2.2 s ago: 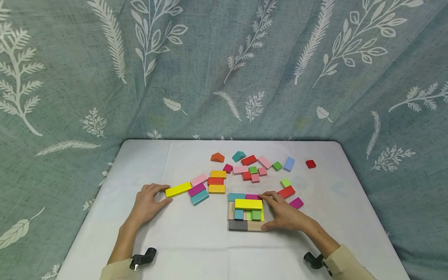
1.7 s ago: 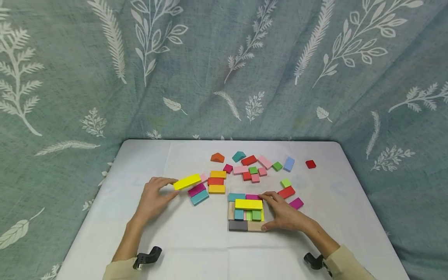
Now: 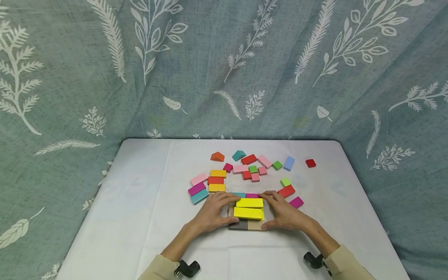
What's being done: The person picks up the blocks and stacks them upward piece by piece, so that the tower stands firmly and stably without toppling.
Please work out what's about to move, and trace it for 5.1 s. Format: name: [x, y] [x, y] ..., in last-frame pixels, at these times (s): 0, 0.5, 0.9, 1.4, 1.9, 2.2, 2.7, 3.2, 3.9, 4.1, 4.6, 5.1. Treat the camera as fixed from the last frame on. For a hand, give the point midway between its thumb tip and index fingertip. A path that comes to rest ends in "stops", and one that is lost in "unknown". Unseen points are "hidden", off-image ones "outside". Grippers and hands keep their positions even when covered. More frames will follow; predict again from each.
red rectangular block: [286, 191] [286, 191] [286, 191] [286, 191] [286, 191] [286, 191] [282, 194] [281, 186] [256, 207] [254, 208] stops
right hand: [250, 210] [251, 211] [251, 212] [251, 210] [251, 210] [253, 208] [273, 193] [269, 187] [247, 198] stops

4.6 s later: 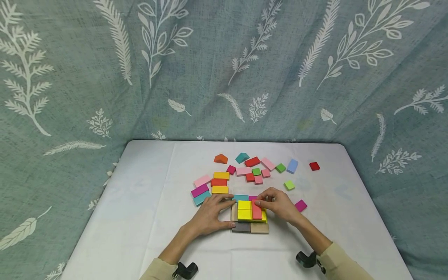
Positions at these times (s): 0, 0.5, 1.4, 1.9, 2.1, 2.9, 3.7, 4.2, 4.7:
red rectangular block: [219, 183] [219, 183] [219, 183] [219, 183] [220, 182] [221, 183] [245, 207] stops
left hand: [228, 212] [228, 212] [228, 211] [211, 180] [209, 178] [213, 184] [237, 203] stops
right hand: [247, 201] [248, 199] [255, 212] stops

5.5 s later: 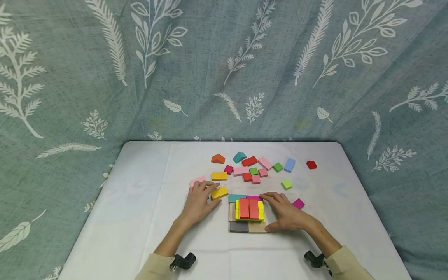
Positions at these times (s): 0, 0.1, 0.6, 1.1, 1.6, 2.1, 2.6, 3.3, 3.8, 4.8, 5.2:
orange-yellow rectangular block: [220, 193] [219, 193] [235, 193] [249, 203] stops
orange-yellow rectangular block: [219, 177] [219, 177] [219, 177] [219, 177] [219, 177] [219, 177] [219, 177] [220, 175] [233, 182] [248, 212] [249, 212]
left hand: [213, 193] [210, 192] [226, 194] [240, 203] [240, 204] [240, 203] [240, 201] [211, 173] [223, 184] [239, 213] [241, 206]

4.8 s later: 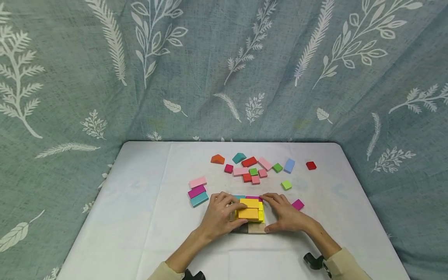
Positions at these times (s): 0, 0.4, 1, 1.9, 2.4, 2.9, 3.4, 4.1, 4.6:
light pink rectangular block: [197, 182] [197, 182] [197, 182] [197, 182] [199, 181] [222, 182] [252, 202] stops
left hand: [239, 214] [241, 206] [242, 209] [201, 181] [190, 180] [213, 180] [243, 196] [242, 196] [233, 192]

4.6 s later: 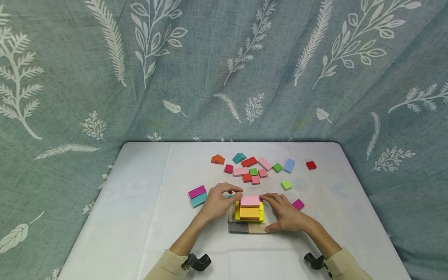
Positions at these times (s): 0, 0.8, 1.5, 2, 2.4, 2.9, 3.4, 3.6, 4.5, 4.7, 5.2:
magenta rectangular block: [197, 191] [198, 191] [200, 189] [238, 211] [242, 213] [246, 212] [252, 211] stops
left hand: [233, 192] [189, 189] [194, 187] [227, 204] [231, 206] [235, 199] [241, 198] [243, 199] [242, 199] [236, 194] [194, 190]

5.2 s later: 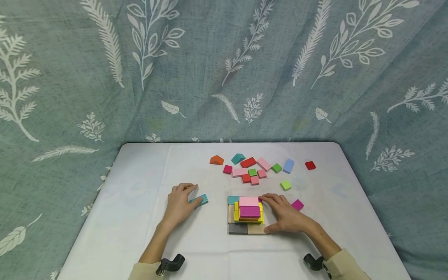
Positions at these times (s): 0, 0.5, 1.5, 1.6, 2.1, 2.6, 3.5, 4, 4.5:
teal rectangular block: [199, 201] [200, 202] [250, 200] stops
light pink rectangular block: [239, 172] [239, 172] [239, 172] [239, 172] [239, 172] [239, 172] [239, 172] [233, 177] [234, 206]
left hand: [193, 191] [195, 201] [244, 196] [244, 196] [246, 195] [239, 188] [228, 173] [221, 177] [220, 203]

